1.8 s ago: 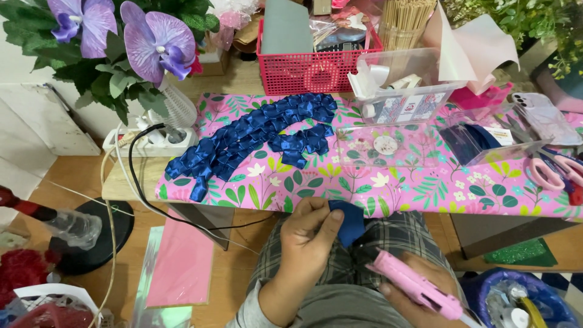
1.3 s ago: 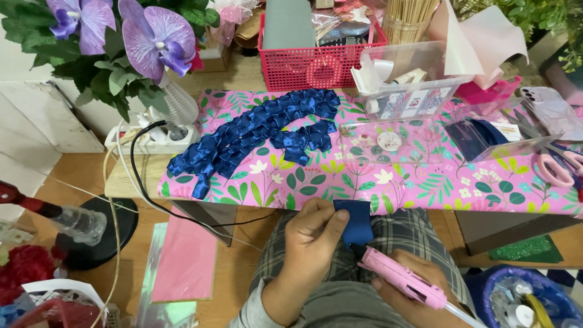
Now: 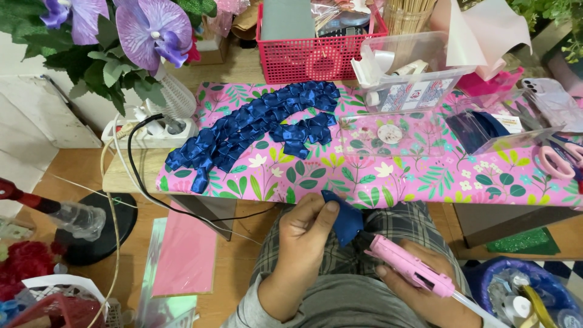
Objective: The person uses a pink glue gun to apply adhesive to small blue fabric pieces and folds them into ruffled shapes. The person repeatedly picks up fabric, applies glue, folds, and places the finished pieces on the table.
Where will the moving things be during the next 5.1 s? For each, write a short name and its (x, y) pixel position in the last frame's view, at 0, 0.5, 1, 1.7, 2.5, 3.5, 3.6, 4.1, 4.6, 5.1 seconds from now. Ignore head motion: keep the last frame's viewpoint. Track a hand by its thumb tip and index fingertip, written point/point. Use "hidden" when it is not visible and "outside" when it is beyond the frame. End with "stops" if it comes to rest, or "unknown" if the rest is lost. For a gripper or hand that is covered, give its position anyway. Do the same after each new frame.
pink glue gun: (407, 264) (403, 262) (412, 219) (381, 140) (393, 149) stops
blue satin fabric piece: (345, 219) (342, 217) (332, 219) (343, 218) (394, 253) (394, 253) (394, 255) (395, 251) (385, 251) (396, 239)
left hand: (335, 204)/(318, 229) (333, 203)/(318, 229) (319, 203)/(308, 229) (332, 202)/(316, 225) (388, 241)/(394, 233) (393, 246)/(398, 237) (395, 248)/(399, 241) (395, 248)/(395, 249) (385, 240)/(389, 243) (389, 242)/(391, 241)
right hand: (379, 269)/(396, 276) (377, 265)/(384, 267) (396, 236)/(402, 218) (395, 148)/(403, 146) (410, 237)/(413, 230) (422, 237)/(416, 221) (414, 237)/(405, 216) (410, 241)/(403, 231) (415, 245)/(398, 233) (418, 250)/(407, 230)

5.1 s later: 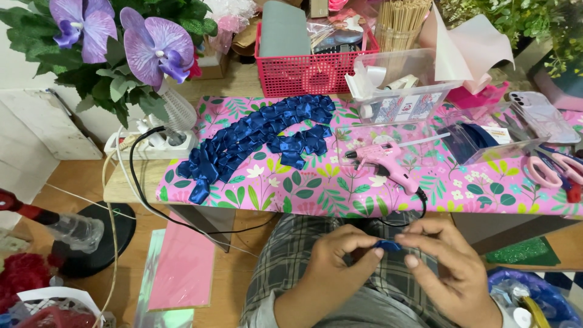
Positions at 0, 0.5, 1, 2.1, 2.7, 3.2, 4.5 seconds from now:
blue satin fabric piece: (387, 246) (380, 253) (381, 255) (377, 250) (380, 250) (370, 235) (381, 241)
left hand: (381, 249)/(382, 248) (387, 261)/(387, 243) (376, 249)/(366, 259) (372, 246)/(368, 252) (378, 252)/(379, 247) (363, 234)/(365, 248) (370, 245)/(376, 247)
right hand: (408, 257)/(397, 237) (394, 247)/(389, 244) (435, 235)/(398, 200) (388, 265)/(373, 257) (380, 257)/(391, 271) (389, 263)/(376, 250) (387, 247)/(385, 254)

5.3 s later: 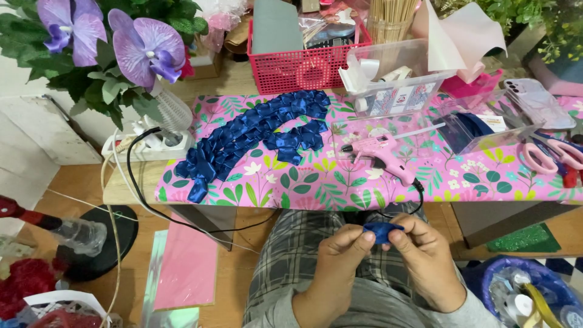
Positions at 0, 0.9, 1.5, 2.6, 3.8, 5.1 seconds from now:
blue satin fabric piece: (383, 231) (388, 233) (274, 144) stops
blue satin fabric piece: hidden hidden hidden hidden (464, 118) (353, 213)
left hand: (371, 236)/(372, 246) (376, 238)/(377, 240) (282, 145)/(268, 126) (352, 215)/(323, 175) (353, 212)/(336, 172) (345, 204)/(341, 213)
right hand: (394, 231)/(393, 243) (397, 234)/(396, 244) (432, 217)/(422, 196) (452, 203)/(460, 222) (464, 117)/(475, 121) (378, 177)/(381, 161)

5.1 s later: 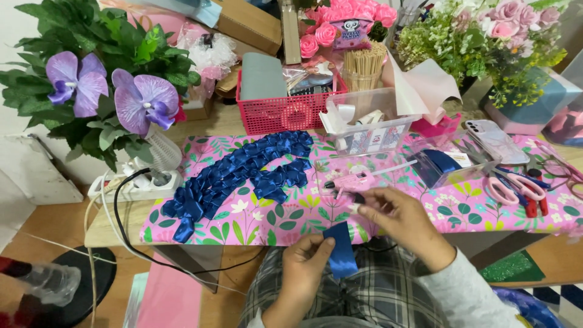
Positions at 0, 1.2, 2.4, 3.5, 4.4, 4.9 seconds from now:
pink glue gun: (357, 185) (405, 239) (398, 299) (413, 299) (428, 305) (388, 319)
blue satin fabric piece: (340, 250) (334, 255) (348, 285) (346, 291) (336, 273) (339, 266)
left hand: (331, 240)/(328, 250) (323, 244)/(322, 253) (344, 271)/(340, 277) (338, 275)/(335, 285) (324, 260)/(323, 263) (329, 256)/(330, 259)
right hand: (362, 213)/(363, 197) (392, 261)/(381, 251) (366, 298)/(378, 303) (377, 294)/(387, 301) (396, 296)/(395, 287) (363, 321)/outside

